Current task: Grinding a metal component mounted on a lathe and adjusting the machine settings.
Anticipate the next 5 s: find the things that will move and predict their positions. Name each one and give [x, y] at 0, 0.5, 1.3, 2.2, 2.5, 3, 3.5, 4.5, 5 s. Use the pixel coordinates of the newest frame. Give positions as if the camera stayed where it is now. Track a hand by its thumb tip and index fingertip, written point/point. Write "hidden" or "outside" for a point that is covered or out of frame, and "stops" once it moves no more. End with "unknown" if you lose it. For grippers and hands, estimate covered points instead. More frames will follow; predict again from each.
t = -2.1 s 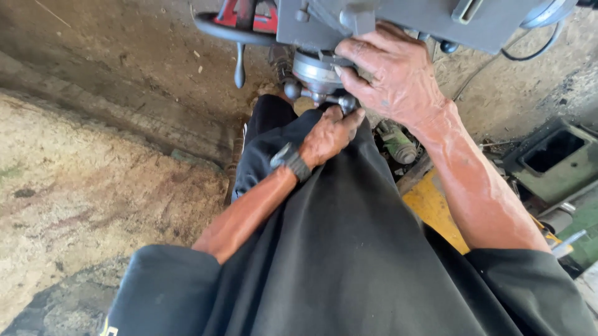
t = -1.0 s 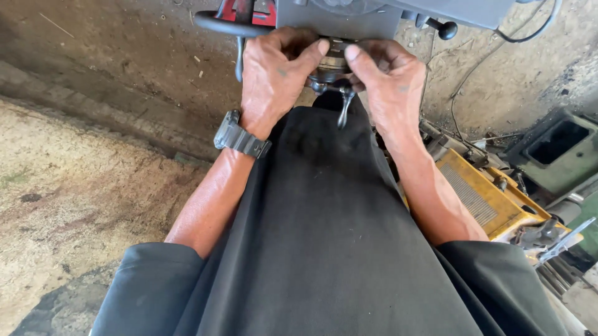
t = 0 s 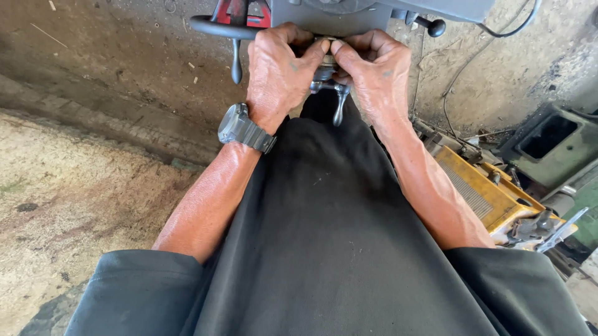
ball-crank handwheel with silver dial: [326, 75] [323, 86] [317, 75] [322, 69] stops
short steel rod: hidden hidden hidden outside outside [404, 148] [350, 43] [345, 50] [321, 68]
left hand: [328, 40]/[313, 46] [321, 50]/[309, 51] [275, 99]/[268, 92] [288, 105]/[283, 104] [334, 113]/[325, 106] [397, 135]/[398, 99] [367, 35]/[347, 22] [363, 31]/[345, 22] [336, 59]/[321, 55]
right hand: [335, 44]/[342, 52] [336, 57]/[340, 57] [340, 105]/[352, 93] outside outside [424, 151]/[420, 112] [347, 40]/[345, 25] [353, 35]/[349, 24] [357, 33]/[354, 27]

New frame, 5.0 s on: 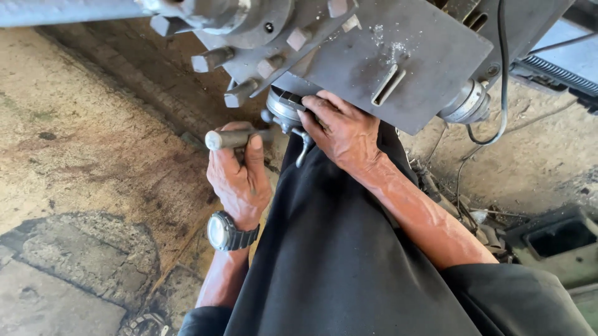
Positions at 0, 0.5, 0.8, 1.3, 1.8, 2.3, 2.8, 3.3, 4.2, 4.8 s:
short steel rod: [237, 139] [219, 160] [205, 148] [201, 180] [228, 119] [213, 136] [256, 138] [266, 135] [269, 138] [274, 127]
left hand: [252, 136]/[246, 127] [220, 154]/[232, 166] [208, 152]/[214, 167] [209, 188]/[210, 166] [243, 137]/[231, 116] [241, 142]/[222, 128] [273, 148]/[263, 126] [283, 147]/[268, 120] [287, 149]/[272, 124] [289, 136]/[278, 112]
right hand: [305, 109]/[302, 104] [313, 149]/[326, 140] [286, 147]/[299, 148] [281, 139]/[293, 125] [288, 121]/[293, 105] [294, 133]/[294, 121] [299, 126]/[299, 117] [302, 129]/[299, 118] [301, 130]/[298, 120] [303, 131]/[299, 123]

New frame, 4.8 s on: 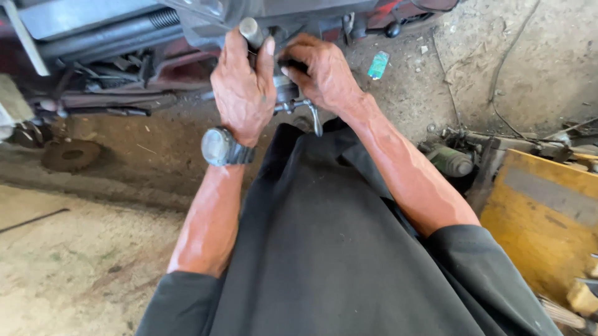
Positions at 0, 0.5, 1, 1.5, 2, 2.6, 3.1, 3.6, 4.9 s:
ball-crank handwheel with silver dial: [287, 96] [287, 96] [285, 88] [284, 87] [282, 85] [282, 85] [286, 86] [281, 84] [258, 73]
short steel rod: [253, 37] [231, 85] [225, 126] [183, 15] hidden hidden hidden hidden hidden
left hand: [270, 38]/[250, 24] [230, 77]/[225, 81] [229, 123]/[234, 132] [192, 24]/outside [193, 55]/[193, 47] [277, 96]/[276, 98] [287, 100]/[280, 98] [268, 98]/[258, 97] [242, 85]/[234, 90]
right hand: [291, 65]/[283, 56] [288, 63]/[281, 48] [289, 100]/[296, 103] [281, 100]/[289, 101] [277, 97]/[285, 101] [275, 92]/[286, 101] [274, 88]/[289, 100] [276, 94]/[296, 88] [277, 57]/[267, 31]

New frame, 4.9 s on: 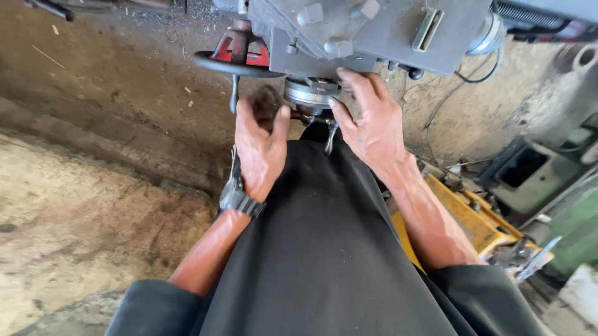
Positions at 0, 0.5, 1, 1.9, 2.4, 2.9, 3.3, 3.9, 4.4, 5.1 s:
ball-crank handwheel with silver dial: [310, 105] [309, 107] [318, 97] [314, 102] [314, 99] [314, 102] [314, 102] [320, 99] [328, 97] [328, 97]
left hand: [286, 107]/[266, 100] [343, 123]/[331, 130] [341, 115]/[322, 114] [349, 116]/[336, 126] [351, 113]/[342, 125] [348, 113]/[350, 124] [285, 95]/[287, 111] [286, 95]/[283, 89] [269, 88]/[282, 109] [276, 180]/[277, 179]
right hand: [334, 96]/[338, 71] [341, 84]/[313, 89] [331, 108]/[316, 100] [334, 106]/[309, 100] [332, 109]/[308, 103] [344, 101]/[327, 92] [319, 132]/[330, 121] [312, 107]/[315, 120] [392, 116]/[400, 94] outside

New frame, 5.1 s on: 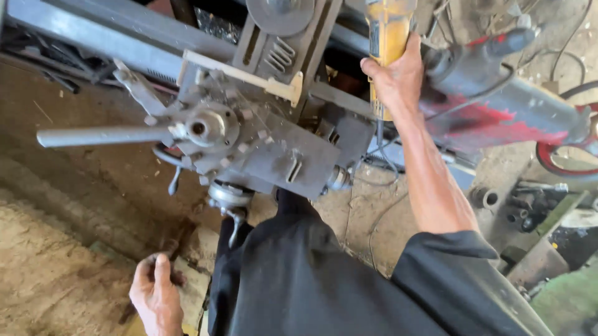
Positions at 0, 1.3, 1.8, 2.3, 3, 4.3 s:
yellow angle grinder: [390, 42] [232, 260] [246, 248] [253, 236] [252, 233] [258, 236]
left hand: [162, 258]/[167, 257] [235, 262]/[234, 256] [248, 243]/[252, 236] [262, 227]/[250, 215] [262, 224]/[250, 211] [269, 225]/[258, 216]
right hand: [365, 65]/[395, 47] [273, 313]/[256, 281] [275, 306]/[275, 243] [270, 259]/[272, 211] [269, 257]/[274, 211] [276, 260]/[281, 214]

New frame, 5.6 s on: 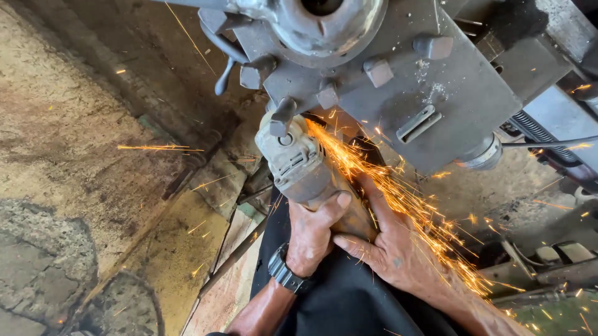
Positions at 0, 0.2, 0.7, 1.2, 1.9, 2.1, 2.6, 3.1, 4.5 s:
yellow angle grinder: [318, 187] [319, 189] [322, 192] [320, 193] [317, 191] [322, 194] [316, 187] [322, 191] [223, 245]
left hand: [347, 195]/[332, 171] [348, 196]/[332, 170] [351, 200]/[335, 174] [349, 200]/[331, 166] [345, 198]/[327, 164] [349, 201]/[334, 173] [344, 197]/[330, 166] [351, 201]/[335, 162] [209, 278]/[239, 231]
right hand: [338, 239]/[359, 170] [337, 240]/[359, 168] [339, 243]/[363, 173] [338, 241]/[361, 175] [336, 241]/[362, 176] [340, 245]/[364, 181] [335, 241]/[360, 172] [339, 242]/[363, 176] [299, 301]/[279, 265]

